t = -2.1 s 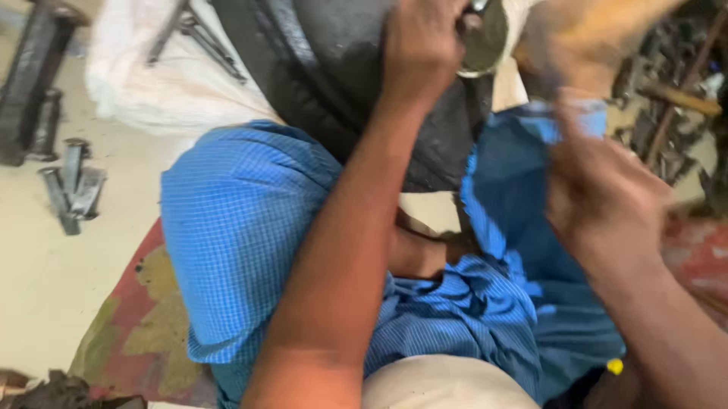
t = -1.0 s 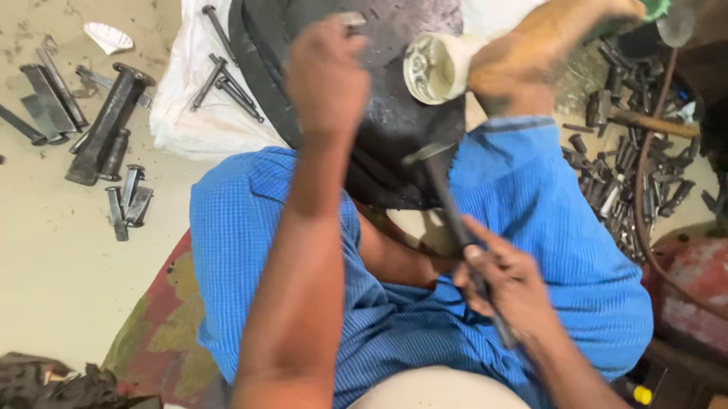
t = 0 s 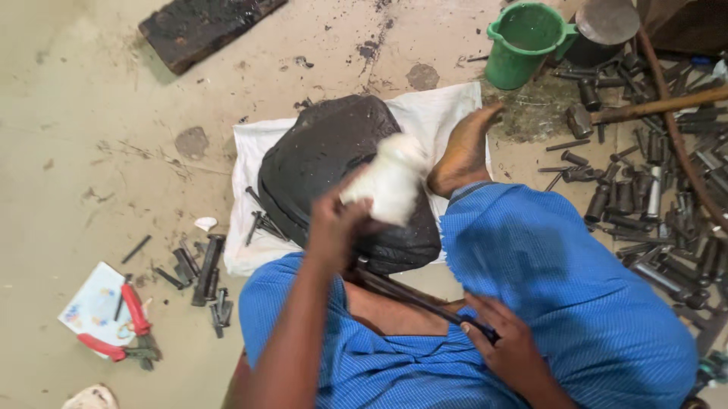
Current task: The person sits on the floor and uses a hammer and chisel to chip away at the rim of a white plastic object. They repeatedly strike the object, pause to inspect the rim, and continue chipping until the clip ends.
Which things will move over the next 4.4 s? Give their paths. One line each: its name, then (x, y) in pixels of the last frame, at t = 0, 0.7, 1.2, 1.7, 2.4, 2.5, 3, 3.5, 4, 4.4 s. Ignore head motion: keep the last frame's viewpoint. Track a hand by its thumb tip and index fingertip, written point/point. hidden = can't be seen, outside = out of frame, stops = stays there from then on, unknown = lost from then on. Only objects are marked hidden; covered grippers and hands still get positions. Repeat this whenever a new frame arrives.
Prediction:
white embossed hollow ornament: (389, 182) (525, 353) (503, 353) (477, 361) (472, 392) (470, 392) (463, 392) stops
small black-handled hammer: (415, 298) (439, 271) stops
left hand: (370, 205)/(368, 174) (453, 367)/(491, 321) (473, 399)/(482, 323) outside/(472, 316) outside/(467, 335) outside/(464, 336) outside/(467, 340) outside/(467, 344) outside/(459, 350) outside/(456, 353)
right hand: (464, 325)/(468, 291) (608, 362)/(609, 287) outside/(529, 280) outside/(509, 298) outside/(508, 338) outside/(505, 335) outside/(496, 337) outside/(499, 351) outside/(501, 348) outside/(494, 339)

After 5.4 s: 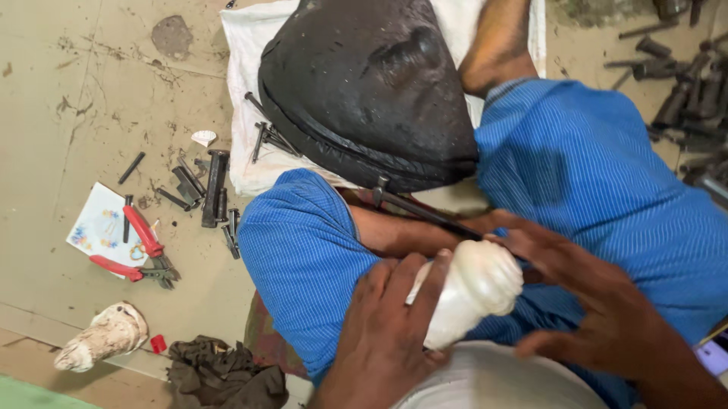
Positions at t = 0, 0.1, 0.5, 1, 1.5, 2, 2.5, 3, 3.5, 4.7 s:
white embossed hollow ornament: (466, 291) (460, 269) (424, 65) (399, 59) (425, 49) (447, 88) (439, 81) (434, 74) (437, 79) (415, 81)
left hand: (450, 331)/(453, 253) (430, 293)/(447, 235) (354, 97)/(299, 42) (404, 89)/(344, 28) (403, 112)/(382, 31) (450, 153)/(414, 59) (444, 147)/(404, 59) (449, 137)/(394, 65) (450, 141)/(394, 81) (425, 124)/(397, 70)
right hand: (508, 352)/(492, 240) (483, 314)/(463, 226) (449, 104)/(425, 41) (443, 73)/(414, 25) (435, 57)/(447, 16) (473, 102)/(484, 82) (467, 99)/(474, 77) (467, 99)/(464, 77) (465, 97)/(475, 78) (462, 93)/(429, 64)

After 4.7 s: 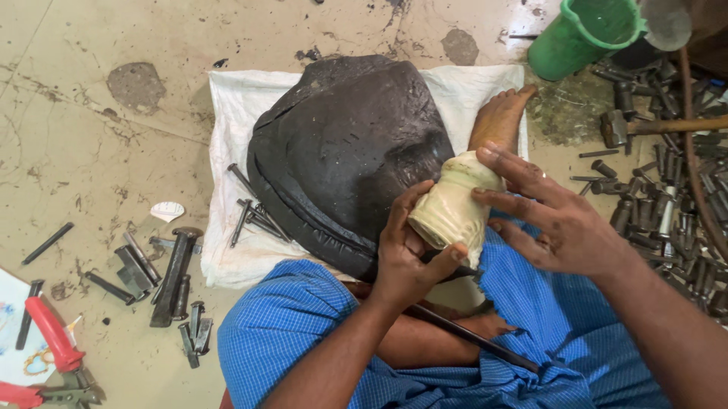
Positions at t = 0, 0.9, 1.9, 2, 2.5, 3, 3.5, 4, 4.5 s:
white embossed hollow ornament: (455, 207) (463, 208) (455, 183) (467, 184) (486, 288) (535, 362) (484, 199) (422, 154) (414, 150)
left hand: (469, 256)/(431, 187) (485, 276)/(433, 196) (414, 178)/(419, 170) (404, 178)/(420, 166) (495, 347)/(443, 243) (512, 403)/(465, 288) (426, 203)/(435, 204) (432, 196)/(385, 127) (423, 178)/(389, 122)
right hand: (497, 226)/(476, 200) (492, 232)/(477, 212) (492, 190)/(469, 149) (484, 188)/(483, 149) (517, 321)/(524, 319) (526, 405)/(555, 370) (495, 233)/(486, 168) (454, 170)/(422, 122) (449, 163)/(421, 117)

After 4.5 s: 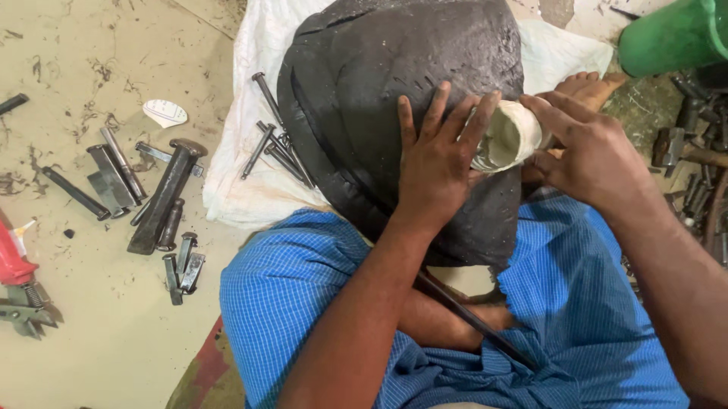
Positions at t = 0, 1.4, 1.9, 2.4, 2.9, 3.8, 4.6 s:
white embossed hollow ornament: (508, 135) (529, 123) (522, 125) stops
small black-handled hammer: (466, 315) (470, 332) (457, 314) (455, 312) (462, 305) (564, 223) (563, 223)
slim steel chisel: hidden hidden hidden hidden (328, 121) (509, 123) (516, 130)
left hand: (494, 167)/(495, 92) (502, 158)/(511, 72) (291, 125)/(292, 126) (316, 153)/(298, 120) (350, 135)/(340, 128) (500, 134)/(505, 127) (498, 124)/(500, 136)
right hand: (527, 159)/(521, 96) (481, 355)/(488, 309) (466, 327)/(460, 295) (466, 327)/(458, 290) (470, 316)/(467, 294) (591, 248)/(609, 204) (579, 241)/(583, 210)

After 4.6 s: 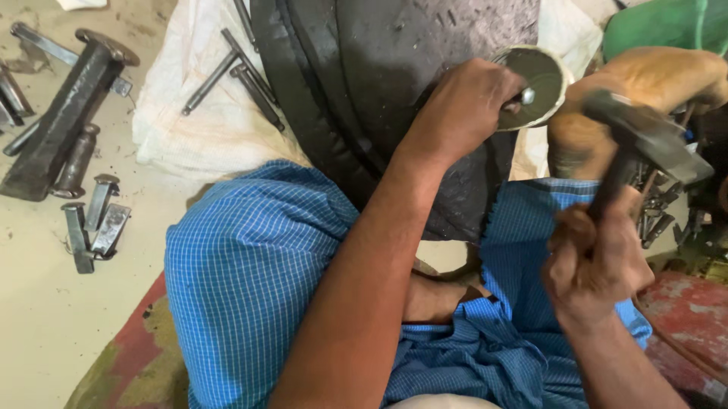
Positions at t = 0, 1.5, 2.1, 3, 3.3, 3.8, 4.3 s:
small black-handled hammer: (612, 187) (626, 178) (625, 191) (551, 160) (561, 163) (569, 171) (621, 163)
slim steel chisel: (524, 97) (511, 96) (516, 97) (509, 103) (506, 105) (507, 110) (505, 98)
left hand: (509, 86)/(505, 100) (505, 93)/(529, 58) (498, 94)/(519, 40) (499, 99)/(524, 45) (489, 96)/(519, 47) (492, 95)/(519, 43) (491, 90)/(513, 34)
right hand: (565, 213)/(589, 182) (598, 210)/(636, 171) (586, 218)/(615, 185) (565, 207)/(590, 172) (564, 206)/(598, 167) (575, 196)/(596, 152) (613, 213)/(647, 169)

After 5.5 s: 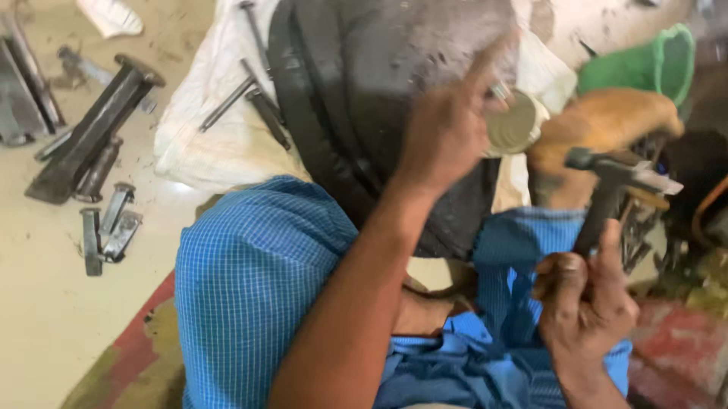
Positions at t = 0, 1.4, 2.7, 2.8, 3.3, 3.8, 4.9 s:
white embossed hollow ornament: (514, 123) (553, 255) outside outside outside outside outside
small black-handled hammer: (596, 222) (614, 343) stops
left hand: (489, 100)/(504, 32) (547, 294)/(525, 248) outside outside outside/(505, 407) outside outside
right hand: (555, 248)/(582, 210) (517, 354)/(562, 318) outside outside outside outside outside

